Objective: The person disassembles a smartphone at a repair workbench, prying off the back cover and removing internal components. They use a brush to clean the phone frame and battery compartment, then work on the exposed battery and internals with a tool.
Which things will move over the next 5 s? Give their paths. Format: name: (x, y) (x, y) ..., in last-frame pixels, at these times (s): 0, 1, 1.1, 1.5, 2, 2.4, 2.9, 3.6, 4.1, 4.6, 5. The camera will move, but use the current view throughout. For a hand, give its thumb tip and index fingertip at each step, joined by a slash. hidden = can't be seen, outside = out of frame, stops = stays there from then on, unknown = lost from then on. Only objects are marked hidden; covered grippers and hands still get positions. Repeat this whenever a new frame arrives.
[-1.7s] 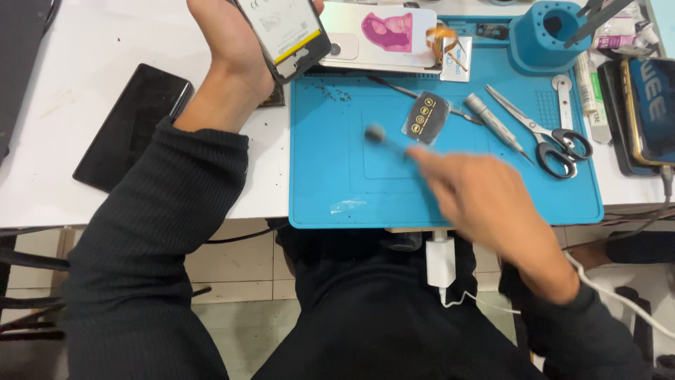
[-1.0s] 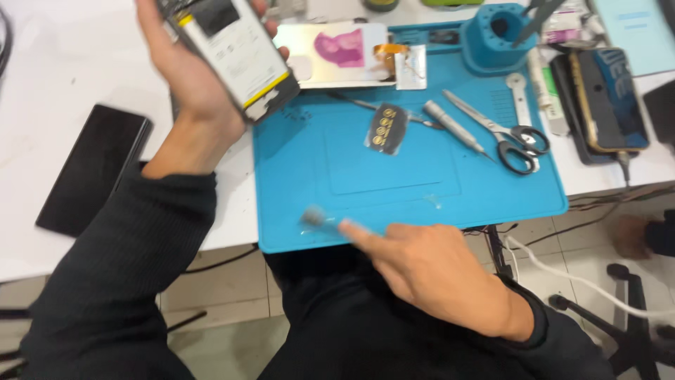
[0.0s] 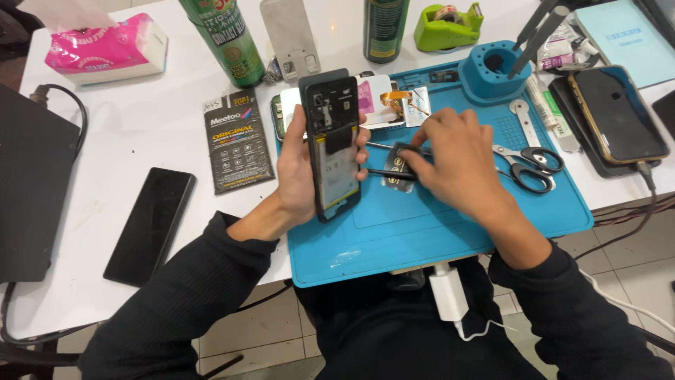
opened smartphone with exposed battery: (333, 148) (395, 145) (417, 135) (444, 131) (389, 145) (369, 158) (384, 157) (391, 153) (393, 153) (391, 155) (386, 153)
dark gray phone back cover: (320, 80) (314, 113) (301, 133) (323, 218) (324, 226) stops
black phone midframe: (333, 146) hidden hidden hidden hidden (369, 158) (384, 157) (391, 153) (393, 153) (391, 155) (386, 153)
thin black pry card: (401, 167) hidden hidden hidden hidden (454, 158) (425, 134) (440, 145) (443, 149) (439, 142) (424, 163)
left hand: (294, 107)/(364, 119) (313, 96)/(310, 85) (296, 115)/(284, 94) (322, 192)/(294, 149) (398, 136)/(416, 92) (344, 109)/(374, 119) (366, 112)/(381, 125) (380, 117)/(393, 113) (391, 117)/(392, 111) (388, 114)/(393, 112) (381, 103)/(385, 109)
right hand: (406, 156)/(419, 147) (412, 148)/(434, 174) (441, 137)/(442, 164) (473, 131)/(461, 147) (412, 143)/(405, 160) (422, 173)/(435, 131) (447, 129)/(403, 114) (414, 136)/(414, 150) (414, 136)/(416, 146) (410, 133)/(415, 146) (402, 163)/(406, 172)

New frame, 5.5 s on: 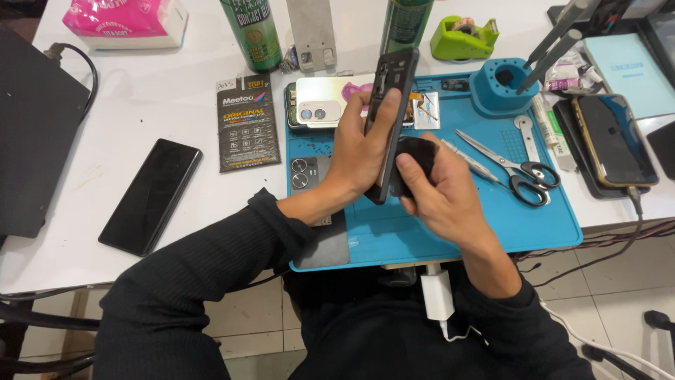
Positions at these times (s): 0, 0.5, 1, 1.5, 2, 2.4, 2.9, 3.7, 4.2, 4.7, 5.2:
opened smartphone with exposed battery: (391, 125) (383, 114) (366, 102) (368, 112) (371, 114) (375, 98) (355, 106) (389, 136) (398, 133) (402, 133) (382, 127)
black phone midframe: (391, 125) (382, 114) (366, 99) (367, 110) (371, 113) (374, 97) (354, 105) (386, 137) (397, 135) (402, 133) (407, 120)
thin black pry card: (415, 164) (411, 170) (426, 167) (398, 180) (393, 183) (395, 177) (406, 210) (401, 206) stops
left hand: (392, 95)/(390, 105) (384, 88)/(384, 104) (363, 82)/(364, 87) (357, 82)/(374, 93) (348, 93)/(370, 98) (353, 83)/(364, 79) (319, 70)/(366, 87) (375, 104)/(375, 92) (410, 145)/(389, 110) (415, 160)/(392, 113) (410, 168)/(381, 94)
right hand: (400, 157)/(399, 167) (397, 166)/(402, 173) (416, 163)/(415, 163) (384, 187)/(386, 175) (375, 189)/(375, 176) (379, 181)/(378, 172) (391, 210)/(420, 210) (404, 190)/(404, 170) (413, 175)/(417, 146) (423, 167)/(434, 158) (431, 118)/(436, 102)

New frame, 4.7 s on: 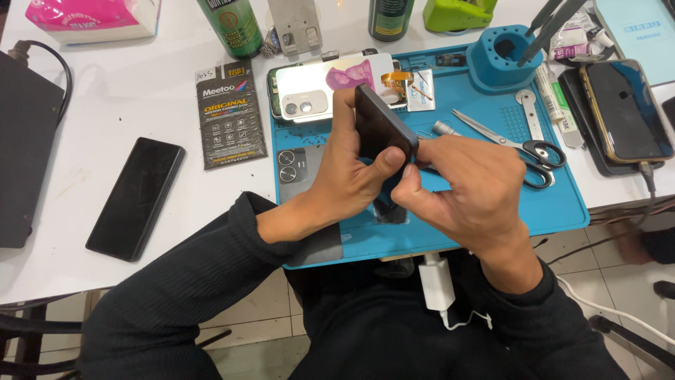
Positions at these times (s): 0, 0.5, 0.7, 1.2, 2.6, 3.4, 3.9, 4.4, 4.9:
black cleaning brush: (403, 159) (403, 159) (403, 159) (414, 153) (468, 116) (453, 92) (324, 119) (305, 132) (412, 133)
opened smartphone with exposed battery: (383, 129) (362, 122) (339, 132) (293, 152) (383, 180) (378, 175) (306, 196) (322, 196) (322, 196)
black phone midframe: (386, 127) (391, 111) (381, 97) (332, 128) (324, 180) (289, 177) (253, 184) (261, 179) (325, 153)
left hand: (400, 158)/(375, 104) (396, 165)/(362, 83) (350, 121)/(363, 100) (291, 109)/(324, 111) (384, 132)/(394, 133) (314, 195)/(250, 146) (261, 212)/(219, 165) (287, 206)/(222, 153) (345, 189)/(287, 116)
right hand: (409, 164)/(420, 154) (416, 109)/(421, 90) (414, 116)/(424, 88) (445, 153)/(451, 135) (431, 178)/(463, 176) (400, 160)/(427, 149) (309, 184)/(327, 170) (317, 188)/(350, 172) (428, 153)/(439, 156)

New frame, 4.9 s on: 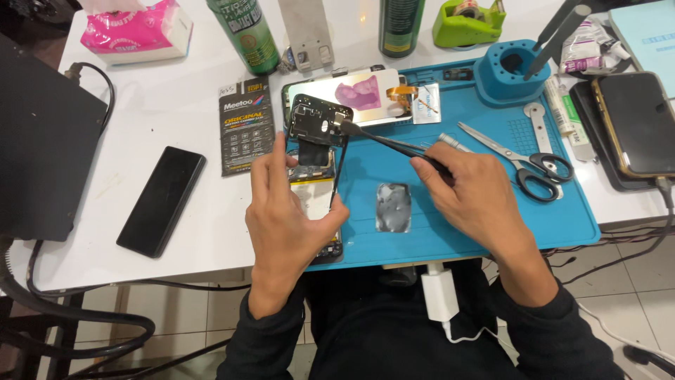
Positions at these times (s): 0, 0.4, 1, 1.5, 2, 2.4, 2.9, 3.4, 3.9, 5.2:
black cleaning brush: (395, 146) (420, 147) (440, 141) (422, 125) (416, 156) (368, 182) (367, 191) (402, 175) (407, 169) (370, 180)
black phone midframe: (313, 164) (343, 147) (367, 129) (364, 135) (371, 144) (317, 108) (293, 109) (282, 109) (312, 109) (345, 137)
left hand: (334, 197)/(278, 130) (360, 187)/(313, 110) (376, 176)/(332, 94) (341, 140)/(343, 116) (342, 143)/(344, 112) (295, 127)/(301, 103) (258, 149)/(284, 95) (241, 147)/(290, 95) (276, 138)/(317, 106) (299, 141)/(356, 116)
right hand: (413, 165)/(426, 167) (442, 164)/(447, 166) (460, 161)/(467, 162) (436, 147)/(445, 143) (414, 163)/(423, 164) (392, 196)/(396, 187) (391, 202)/(393, 196) (422, 187)/(430, 179) (433, 178)/(434, 160) (393, 199)/(391, 200)

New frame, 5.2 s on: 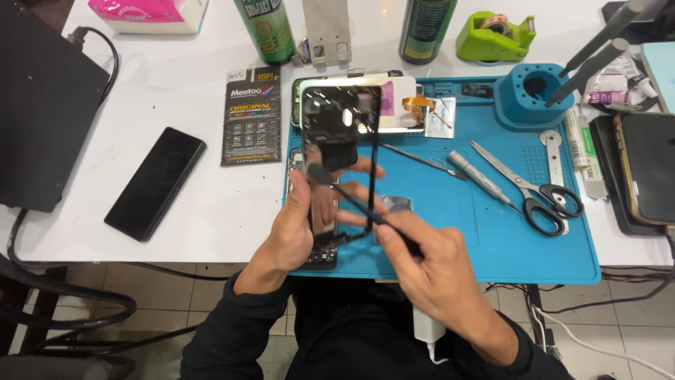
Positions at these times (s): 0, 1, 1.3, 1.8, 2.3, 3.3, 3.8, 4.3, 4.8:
black cleaning brush: (362, 207) (390, 226) (404, 209) (433, 179) (413, 184) (438, 179) (399, 217) (362, 240) (364, 195)
black phone midframe: (340, 164) (288, 138) (311, 143) (348, 169) (351, 185) (350, 180) (279, 138) (285, 146) (335, 170)
left hand: (289, 164)/(355, 139) (244, 152)/(305, 115) (284, 158)/(326, 120) (314, 168)/(343, 124) (315, 172)/(359, 143) (314, 174)/(338, 127) (259, 178)/(272, 119) (238, 161)/(288, 116) (256, 174)/(345, 143)
right hand: (383, 231)/(381, 231) (412, 239)/(418, 226) (422, 223)/(428, 207) (452, 193)/(456, 179) (429, 196)/(434, 182) (450, 196)/(458, 180) (414, 230)/(415, 218) (381, 248)/(382, 234) (382, 209)/(384, 197)

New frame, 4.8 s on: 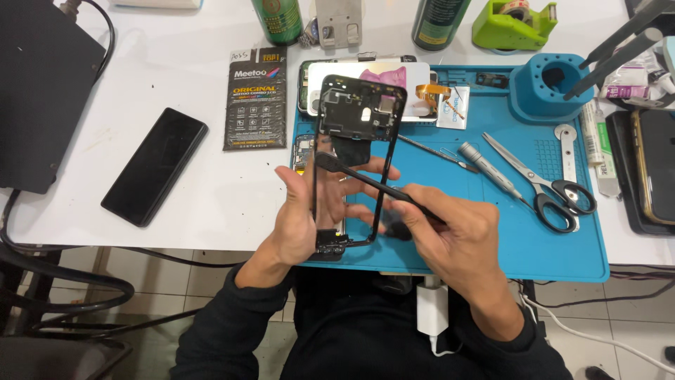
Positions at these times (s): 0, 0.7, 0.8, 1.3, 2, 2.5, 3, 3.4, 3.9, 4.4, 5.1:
black cleaning brush: (380, 187) (355, 209) (357, 211) (423, 172) (440, 182) (448, 179) (479, 173) (435, 193) (448, 183) (447, 183) (308, 185)
black phone midframe: (353, 160) (335, 144) (335, 145) (363, 170) (369, 186) (376, 193) (363, 164) (353, 167) (343, 162) (292, 150) (244, 174)
left hand: (271, 163)/(363, 132) (282, 165)/(355, 128) (285, 163)/(356, 127) (320, 167)/(381, 149) (331, 181)/(386, 160) (336, 189)/(384, 159) (381, 193)/(345, 121) (371, 190)/(338, 130) (366, 185)/(320, 126) (315, 183)/(269, 129) (268, 178)/(230, 148)
right hand: (398, 202)/(401, 190) (379, 231)/(382, 237) (377, 232)/(382, 244) (439, 197)/(449, 196) (450, 197)/(459, 198) (458, 194)/(468, 195) (491, 193)/(490, 190) (446, 205)/(453, 200) (464, 201)/(468, 197) (446, 205)/(469, 223) (295, 258)/(337, 222)

